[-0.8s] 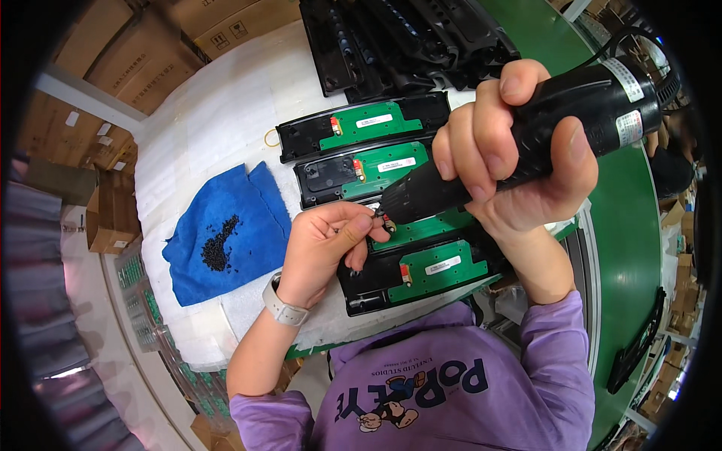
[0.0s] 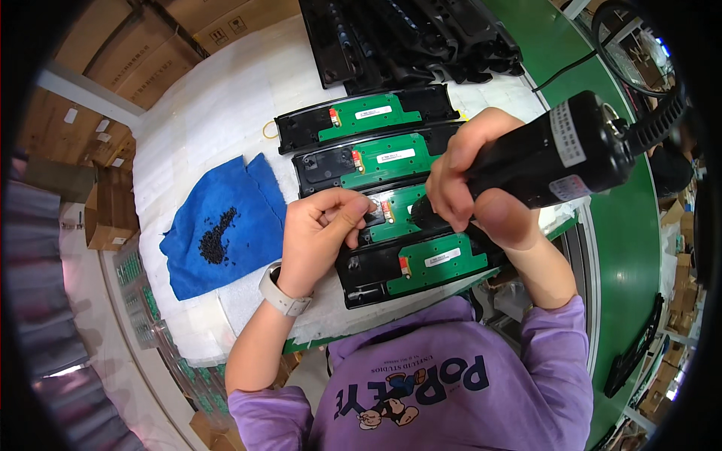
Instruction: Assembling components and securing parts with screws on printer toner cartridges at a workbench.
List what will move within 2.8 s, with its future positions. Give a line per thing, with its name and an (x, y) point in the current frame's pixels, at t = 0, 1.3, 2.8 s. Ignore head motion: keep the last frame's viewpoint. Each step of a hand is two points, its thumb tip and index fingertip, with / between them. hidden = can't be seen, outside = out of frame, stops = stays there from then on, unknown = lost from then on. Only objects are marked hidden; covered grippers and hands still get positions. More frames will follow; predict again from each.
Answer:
black electric screwdriver: (528, 161) (525, 142) (516, 241)
left hand: (365, 202)/(371, 208) (379, 222)/(386, 210) (354, 192)/(373, 187)
right hand: (469, 200)/(459, 160) (586, 110)/(535, 74) (434, 280)/(447, 235)

